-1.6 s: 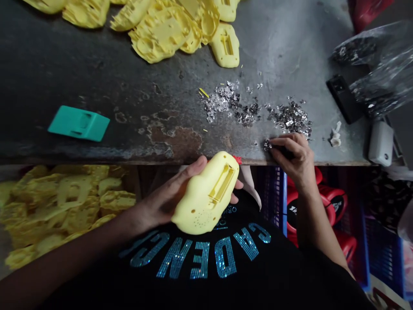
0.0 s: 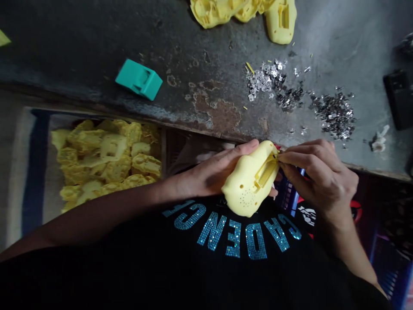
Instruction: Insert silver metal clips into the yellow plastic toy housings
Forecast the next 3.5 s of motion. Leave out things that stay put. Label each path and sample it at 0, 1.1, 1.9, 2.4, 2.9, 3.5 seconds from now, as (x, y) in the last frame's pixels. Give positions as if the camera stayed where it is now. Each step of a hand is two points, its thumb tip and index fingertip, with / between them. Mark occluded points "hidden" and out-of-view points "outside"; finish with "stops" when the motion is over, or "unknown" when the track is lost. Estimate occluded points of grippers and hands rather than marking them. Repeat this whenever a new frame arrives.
yellow plastic toy housing: (252, 179) (254, 181) (256, 181) (258, 181) (268, 173) (250, 152)
right hand: (280, 163)/(277, 160) (281, 165)/(275, 156) (286, 167)/(276, 159) (274, 167)/(276, 153) (279, 163)/(285, 158) (270, 163)/(268, 163)

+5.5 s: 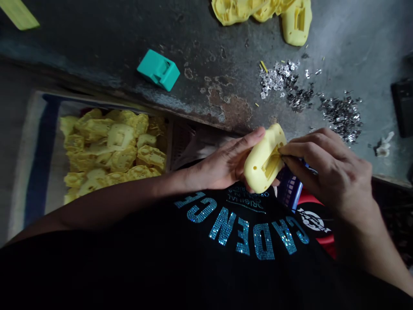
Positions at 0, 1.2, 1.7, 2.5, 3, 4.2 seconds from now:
yellow plastic toy housing: (265, 158) (279, 160) (249, 126) (237, 121) (248, 142) (257, 157)
left hand: (274, 127)/(290, 139) (274, 171)/(278, 159) (243, 121)/(255, 102) (233, 119)/(247, 108) (243, 121)/(264, 129) (251, 139)/(268, 136)
right hand: (283, 159)/(271, 158) (281, 159)/(302, 136) (306, 116)/(300, 115) (281, 148)/(273, 140) (275, 146)/(276, 149) (274, 152)/(269, 148)

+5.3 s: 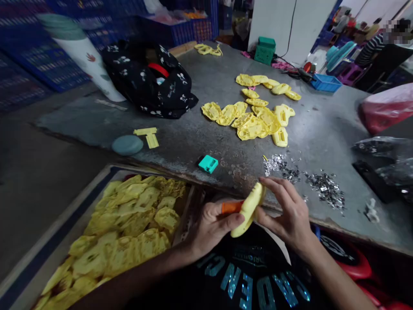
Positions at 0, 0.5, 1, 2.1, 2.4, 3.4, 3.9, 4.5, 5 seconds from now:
yellow plastic toy housing: (250, 129) (251, 130) (251, 228) (269, 214) (272, 215) (280, 223) (280, 221) (289, 232) (291, 230)
small silver metal clip: hidden hidden hidden (302, 196) (300, 195) (295, 212) (294, 213) hidden hidden
left hand: (246, 214)/(249, 210) (163, 223)/(160, 210) (264, 226)/(269, 215) (264, 192)/(279, 204) (269, 193)/(282, 207) (279, 202)/(293, 213) (278, 202)/(291, 212) (292, 237)/(297, 216) (292, 241)/(300, 219)
right hand: (254, 205)/(256, 182) (260, 133)/(256, 132) (268, 230)/(263, 226) (306, 197)/(303, 195) (303, 200)/(301, 200) (298, 219)/(294, 213) (299, 224)/(293, 212) (295, 222)/(297, 213) (296, 218)/(299, 210)

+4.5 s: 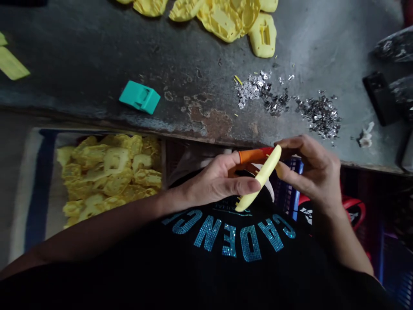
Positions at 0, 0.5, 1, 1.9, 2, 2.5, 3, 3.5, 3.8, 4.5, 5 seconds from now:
yellow plastic toy housing: (260, 178) (262, 176) (204, 137) (215, 142) (217, 143) (220, 145) (227, 148) (237, 153) (245, 164) (247, 170) (247, 169)
small silver metal clip: hidden hidden hidden hidden hidden (271, 140) (274, 146) (276, 151) (268, 158) (258, 157) (261, 157)
left hand: (263, 184)/(276, 156) (263, 188)/(280, 159) (199, 186)/(207, 101) (197, 132)/(224, 121) (198, 133)/(224, 124) (202, 135)/(228, 125) (211, 137)/(238, 130) (226, 138)/(249, 137) (236, 144)/(256, 150) (237, 148)/(260, 154) (239, 148)/(259, 153)
right hand: (272, 163)/(276, 153) (276, 158)/(279, 149) (241, 123)/(239, 118) (264, 136)/(264, 134) (263, 134)/(265, 133) (276, 141)/(274, 143) (277, 145)/(275, 146) (277, 153)/(276, 154) (269, 163)/(271, 162) (264, 158)/(265, 155) (270, 151)/(270, 151)

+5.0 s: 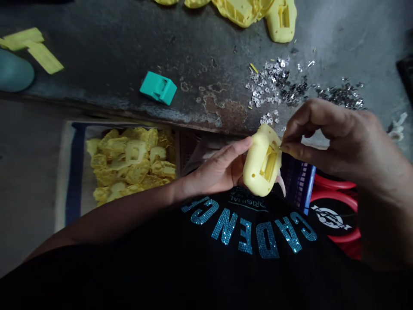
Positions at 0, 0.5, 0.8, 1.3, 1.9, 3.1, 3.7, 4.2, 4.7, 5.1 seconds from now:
yellow plastic toy housing: (263, 160) (263, 161) (260, 159) (259, 163) (276, 157) (261, 145) (262, 155) (264, 153) (252, 154) (221, 145)
small silver metal clip: hidden hidden hidden hidden hidden (288, 139) (273, 144) hidden hidden hidden
left hand: (256, 137)/(275, 145) (254, 137)/(271, 144) (250, 134)/(274, 140) (260, 156)/(264, 160) (273, 147)/(272, 143) (257, 123)/(273, 135) (253, 129)/(276, 138) (257, 134)/(274, 137) (242, 161)/(255, 141) (209, 151)/(234, 129)
right hand: (289, 141)/(289, 141) (280, 142)/(277, 139) (282, 142)/(285, 138) (270, 159)/(277, 134) (291, 148)/(300, 119) (291, 142)/(294, 139) (278, 151)/(272, 148) (280, 150)/(283, 134) (262, 144)/(267, 111) (233, 131)/(225, 87)

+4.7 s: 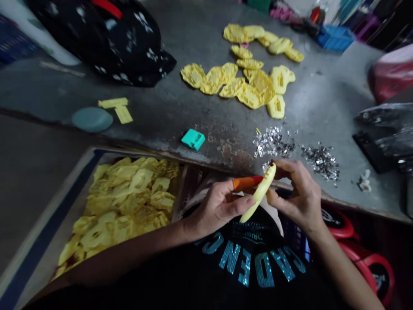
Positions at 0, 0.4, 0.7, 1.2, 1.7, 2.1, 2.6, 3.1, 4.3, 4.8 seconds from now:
yellow plastic toy housing: (259, 193) (239, 185) (229, 175) (195, 171) hidden hidden hidden hidden hidden hidden
yellow plastic toy housing: (232, 88) (232, 88) (232, 88) (232, 88) (238, 99) (259, 182) (261, 179) (258, 177) (252, 183) (255, 184)
left hand: (253, 198)/(260, 183) (231, 189)/(246, 172) (219, 183)/(234, 165) (186, 185)/(182, 161) (182, 177)/(188, 157) (252, 180)/(260, 196) (257, 166)/(274, 176) (256, 159)/(274, 169) (245, 162)/(265, 174) (247, 163)/(266, 176)
right hand: (266, 185)/(271, 165) (248, 176)/(248, 153) (239, 165)/(234, 141) (230, 134)/(222, 122) (246, 102)/(237, 101) (241, 213)/(227, 201) (314, 173)/(314, 167) (313, 178)/(308, 176) (307, 180)/(302, 171) (316, 181)/(315, 169)

